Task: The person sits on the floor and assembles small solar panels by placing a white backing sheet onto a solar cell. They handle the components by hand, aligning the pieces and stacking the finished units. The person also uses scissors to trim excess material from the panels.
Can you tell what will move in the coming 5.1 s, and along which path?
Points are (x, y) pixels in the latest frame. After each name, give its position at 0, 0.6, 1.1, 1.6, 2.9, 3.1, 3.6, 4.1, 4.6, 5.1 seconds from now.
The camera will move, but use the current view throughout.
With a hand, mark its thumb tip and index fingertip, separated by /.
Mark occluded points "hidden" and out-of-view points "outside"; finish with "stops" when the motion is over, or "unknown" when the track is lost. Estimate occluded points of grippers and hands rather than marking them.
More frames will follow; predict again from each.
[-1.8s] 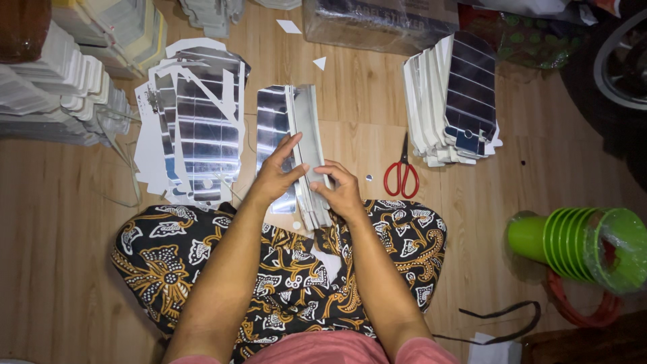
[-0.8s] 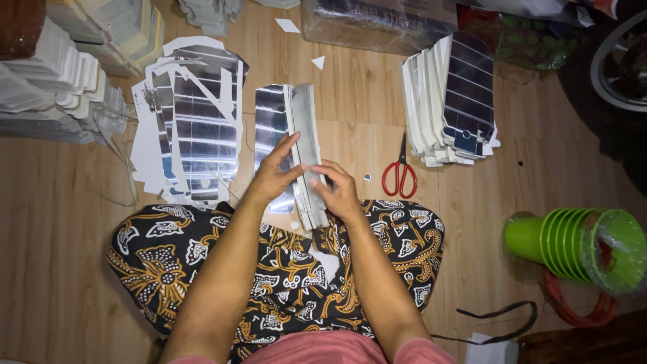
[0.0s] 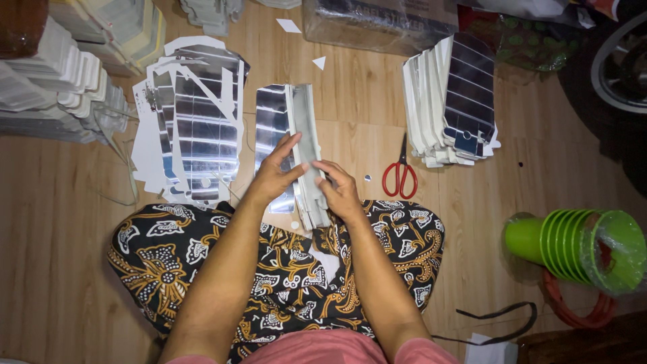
right hand: (317, 181)/(314, 165) (316, 183)/(315, 167) (313, 184)/(312, 173) (307, 190)/(313, 172) (370, 159)/(376, 144) (346, 154)/(354, 143) (310, 175)/(303, 167) (308, 176)/(309, 156) (311, 174)/(308, 159) (309, 177)/(308, 162)

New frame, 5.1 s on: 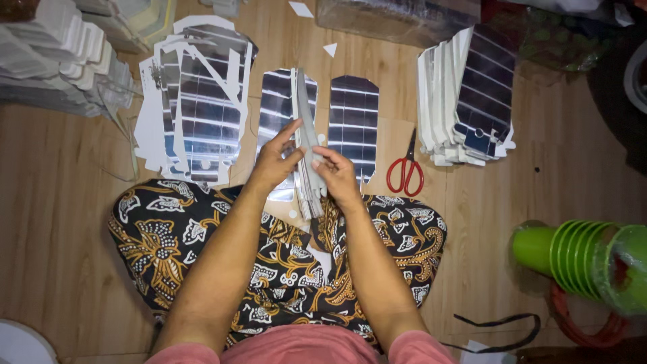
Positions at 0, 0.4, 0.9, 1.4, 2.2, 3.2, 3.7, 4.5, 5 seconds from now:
left hand: (304, 151)/(299, 120) (306, 146)/(302, 115) (307, 147)/(303, 115) (308, 147)/(304, 114) (305, 152)/(302, 121) (309, 150)/(306, 128) (311, 148)/(306, 134) (300, 153)/(300, 137) (322, 164)/(313, 150)
right hand: (313, 164)/(312, 149) (314, 161)/(313, 146) (314, 160)/(314, 146) (309, 166)/(314, 149) (322, 169)/(322, 152) (315, 171)/(314, 157) (311, 171)/(313, 157) (314, 168)/(318, 150) (318, 194)/(319, 167)

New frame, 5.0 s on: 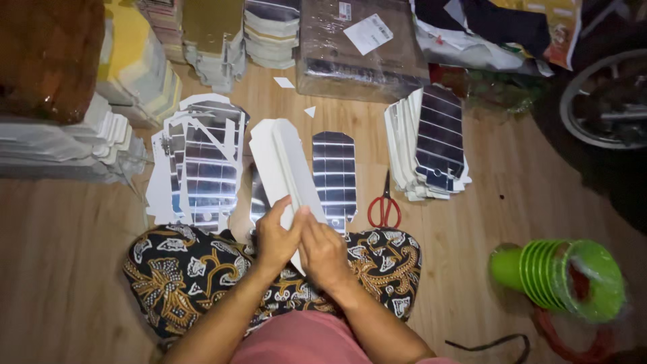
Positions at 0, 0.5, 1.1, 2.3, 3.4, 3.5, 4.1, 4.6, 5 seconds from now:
stack of silver and white die-cut sheets: (286, 186) (287, 232) (331, 259) (354, 285) (250, 183) (245, 189) (253, 206) stops
left hand: (302, 211)/(294, 198) (267, 236)/(270, 231) (304, 258)/(312, 245) (307, 299)/(320, 282) (235, 195)/(238, 191) (230, 196)/(231, 193) (246, 201)/(243, 200) stops
right hand: (300, 238)/(299, 214) (335, 234)/(328, 227) (313, 268)/(306, 252) (344, 290)/(339, 256) (291, 268)/(289, 265) (293, 262)/(293, 259) (305, 251)/(299, 248) (302, 242)/(298, 240) (302, 242)/(298, 239)

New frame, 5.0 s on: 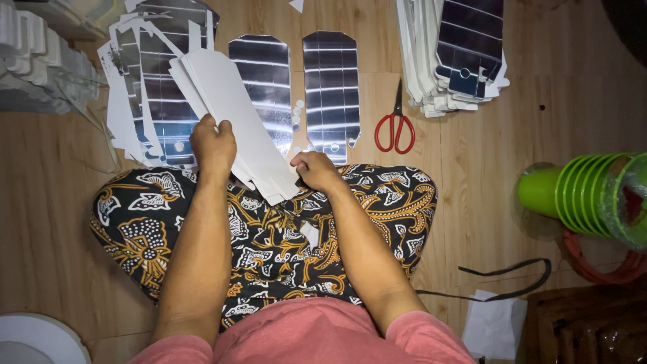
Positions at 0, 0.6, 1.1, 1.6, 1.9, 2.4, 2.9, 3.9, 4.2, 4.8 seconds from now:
stack of silver and white die-cut sheets: (237, 125) (264, 131) (368, 136) (369, 152) (273, 131) (270, 126) (276, 129) (283, 128) stops
left hand: (223, 123)/(225, 121) (263, 132)/(257, 131) (342, 202)/(338, 192) (354, 222)/(350, 208) (286, 151)/(275, 143) (272, 131)/(276, 137) (277, 141)/(266, 103) (279, 143)/(268, 105) (279, 141)/(265, 104) (279, 138)/(276, 107)
right hand: (299, 166)/(294, 163) (288, 156)/(287, 147) (331, 171)/(305, 145) (323, 190)/(296, 186) (276, 176)/(293, 138) (279, 148)/(276, 131) (289, 154)/(281, 131) (281, 162)/(286, 134) (285, 158)/(287, 134) (285, 153)/(286, 133)

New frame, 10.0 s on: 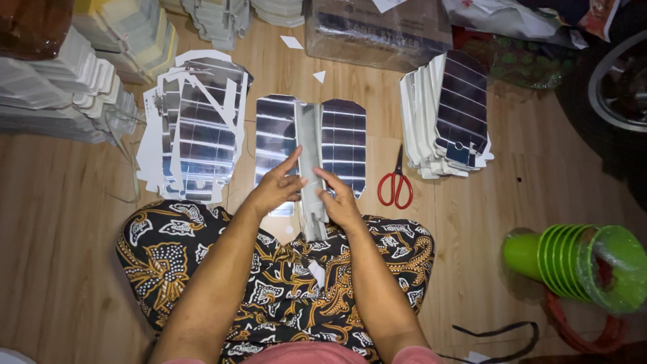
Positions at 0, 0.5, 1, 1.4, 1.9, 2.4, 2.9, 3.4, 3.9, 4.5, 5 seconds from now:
right hand: (318, 192)/(313, 174) (309, 198)/(311, 181) (319, 192)/(319, 175) (318, 190)/(317, 172) (305, 195)/(312, 178) (304, 197)/(311, 180) (305, 195)/(311, 178) (308, 193)/(310, 179) (311, 191)/(309, 177) (304, 194)/(309, 179) (310, 190)/(325, 164)

